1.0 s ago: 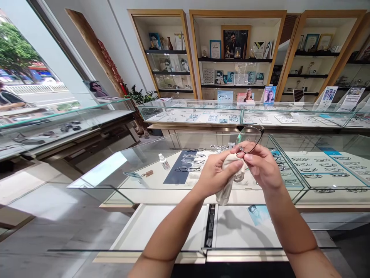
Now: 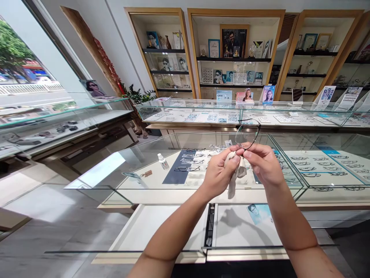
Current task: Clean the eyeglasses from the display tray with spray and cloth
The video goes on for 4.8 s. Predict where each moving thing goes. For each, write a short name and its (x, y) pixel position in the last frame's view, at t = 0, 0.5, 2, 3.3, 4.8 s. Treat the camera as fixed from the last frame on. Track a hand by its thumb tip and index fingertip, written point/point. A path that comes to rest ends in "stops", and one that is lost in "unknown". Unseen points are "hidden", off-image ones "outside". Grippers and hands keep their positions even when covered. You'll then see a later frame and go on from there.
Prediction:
thin metal-rimmed eyeglasses: (243, 148) (241, 148) (240, 147) (236, 158) (240, 152)
beige cleaning cloth: (235, 171) (232, 169) (230, 161) (231, 168) (241, 180)
left hand: (240, 155)/(244, 154) (243, 162)/(241, 157) (221, 138)/(228, 149) (235, 153)/(226, 154) (246, 163)/(233, 157)
right hand: (242, 152)/(239, 152) (241, 150)/(236, 151) (241, 148)/(240, 152) (232, 163)/(234, 170) (243, 155)/(239, 163)

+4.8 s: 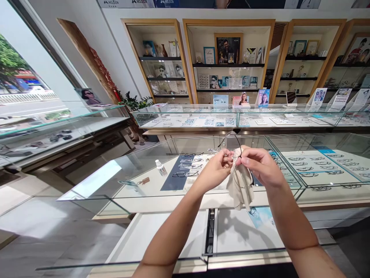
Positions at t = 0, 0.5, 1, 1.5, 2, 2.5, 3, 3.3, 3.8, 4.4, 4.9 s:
thin metal-rimmed eyeglasses: (237, 154) (235, 163) (232, 159) (221, 147) (223, 147) (227, 146) (230, 144) (230, 143) (230, 143) (226, 142) (230, 143)
beige cleaning cloth: (239, 182) (243, 186) (246, 164) (262, 163) (253, 163) (253, 160) (256, 158) (255, 156) (255, 154) (253, 152) (258, 154)
left hand: (243, 166)/(231, 160) (234, 170)/(230, 139) (230, 165)/(219, 141) (218, 151)/(194, 138) (223, 150)/(200, 138) (224, 151)/(208, 134) (221, 150)/(205, 134) (221, 150)/(206, 132) (221, 149)/(205, 133) (215, 147)/(201, 132) (218, 150)/(206, 134)
right hand: (240, 157)/(237, 165) (237, 165)/(237, 173) (259, 142)/(252, 150) (257, 149)/(256, 139) (241, 155)/(247, 143) (245, 152)/(250, 142) (250, 150)/(254, 139) (249, 150)/(251, 139) (249, 149)/(251, 138) (245, 147)/(249, 137) (248, 151)/(251, 139)

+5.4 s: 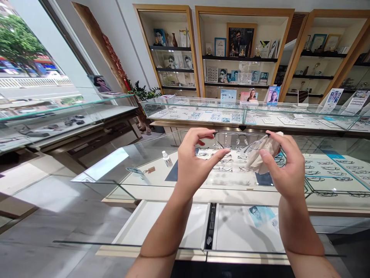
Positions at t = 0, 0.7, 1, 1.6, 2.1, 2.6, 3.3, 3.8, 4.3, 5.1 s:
thin metal-rimmed eyeglasses: (240, 141) (237, 142) (237, 142) (238, 140) (244, 142) (244, 141) (250, 145) (243, 144) (242, 143) (245, 144)
beige cleaning cloth: (264, 152) (257, 153) (256, 155) (263, 158) (271, 162) (270, 164) (278, 168) (267, 162) (264, 160) (276, 166)
left hand: (230, 148)/(215, 133) (233, 150)/(215, 138) (232, 150)/(216, 136) (230, 147)/(215, 132) (227, 147)/(219, 132) (227, 147)/(218, 132) (236, 150)/(223, 138) (236, 151)/(220, 136) (232, 149)/(219, 129) (231, 148)/(219, 133)
right hand: (261, 148)/(262, 133) (255, 148)/(256, 135) (254, 148)/(254, 135) (254, 149)/(260, 139) (255, 151)/(268, 140) (255, 151)/(268, 141) (267, 152)/(278, 143) (261, 152)/(266, 143) (258, 153)/(265, 142) (260, 154)/(274, 142)

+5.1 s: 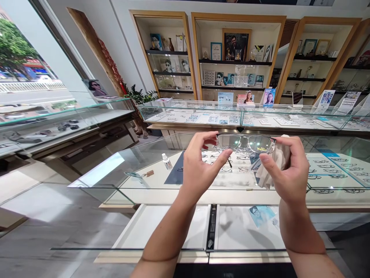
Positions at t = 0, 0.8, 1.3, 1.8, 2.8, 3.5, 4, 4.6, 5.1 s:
beige cleaning cloth: (273, 164) (262, 158) (267, 157) (271, 157) (266, 165) (263, 170) (260, 173) (260, 165) (261, 163)
left hand: (230, 148)/(219, 134) (231, 149)/(215, 132) (231, 149)/(216, 132) (233, 149)/(214, 132) (233, 152)/(211, 131) (238, 154)/(218, 136) (236, 153)/(218, 136) (235, 152)/(217, 136) (232, 151)/(214, 135)
right hand: (258, 153)/(270, 142) (256, 152)/(261, 140) (257, 152)/(267, 140) (253, 155)/(267, 141) (273, 146)/(266, 143) (276, 140)/(264, 147) (270, 140)/(258, 144) (257, 143)/(256, 142) (265, 141)/(265, 141)

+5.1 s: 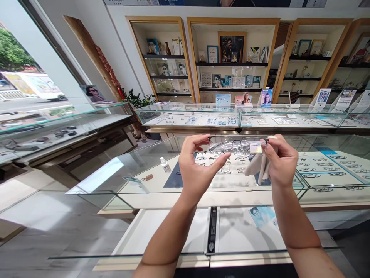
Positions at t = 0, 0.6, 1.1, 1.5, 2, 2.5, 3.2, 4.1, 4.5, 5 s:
thin metal-rimmed eyeglasses: (238, 144) (238, 146) (238, 146) (232, 148) (234, 150) (244, 161) (259, 147) (243, 156) (242, 159) (241, 160)
beige cleaning cloth: (258, 164) (260, 168) (259, 168) (258, 169) (252, 170) (252, 172) (258, 173) (256, 170) (255, 173) (254, 175)
left hand: (229, 152)/(211, 137) (230, 153)/(212, 138) (230, 154)/(213, 139) (227, 153)/(206, 136) (220, 148)/(214, 136) (231, 156)/(230, 148) (234, 148)/(235, 158) (219, 169)/(215, 173) stops
right hand: (261, 141)/(262, 142) (267, 137)/(263, 150) (265, 136)/(263, 153) (258, 140)/(258, 155) (248, 153)/(244, 148) (242, 164)/(240, 151) (252, 157)/(249, 149) (249, 159)/(247, 158) (249, 163)/(246, 160) (243, 165)/(246, 161)

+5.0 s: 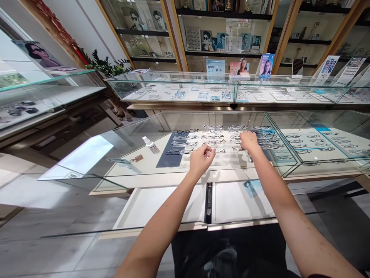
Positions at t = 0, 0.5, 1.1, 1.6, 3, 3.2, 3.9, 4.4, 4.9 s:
beige cleaning cloth: (249, 153) (249, 151) (249, 149) (253, 143) (247, 159) (246, 159) (243, 161) (251, 151) (252, 145)
black-framed eyeglasses: hidden (238, 130) (237, 130) (241, 124) (229, 127) (229, 127) (224, 125) (236, 121) (242, 113)
left hand: (213, 150)/(210, 154) (213, 150)/(209, 155) (213, 150)/(209, 155) (212, 152)/(210, 153) (228, 136)/(226, 141) (228, 136)/(225, 141) (228, 136)/(222, 142) (222, 131)/(214, 138) (215, 122)/(208, 129)
right hand: (238, 143)/(241, 139) (243, 135)/(241, 135) (244, 133)/(241, 135) (248, 124)/(244, 125) (238, 134)/(238, 136) (237, 134)/(237, 137) (234, 138)/(235, 142) (245, 124)/(248, 128) (253, 115)/(256, 120)

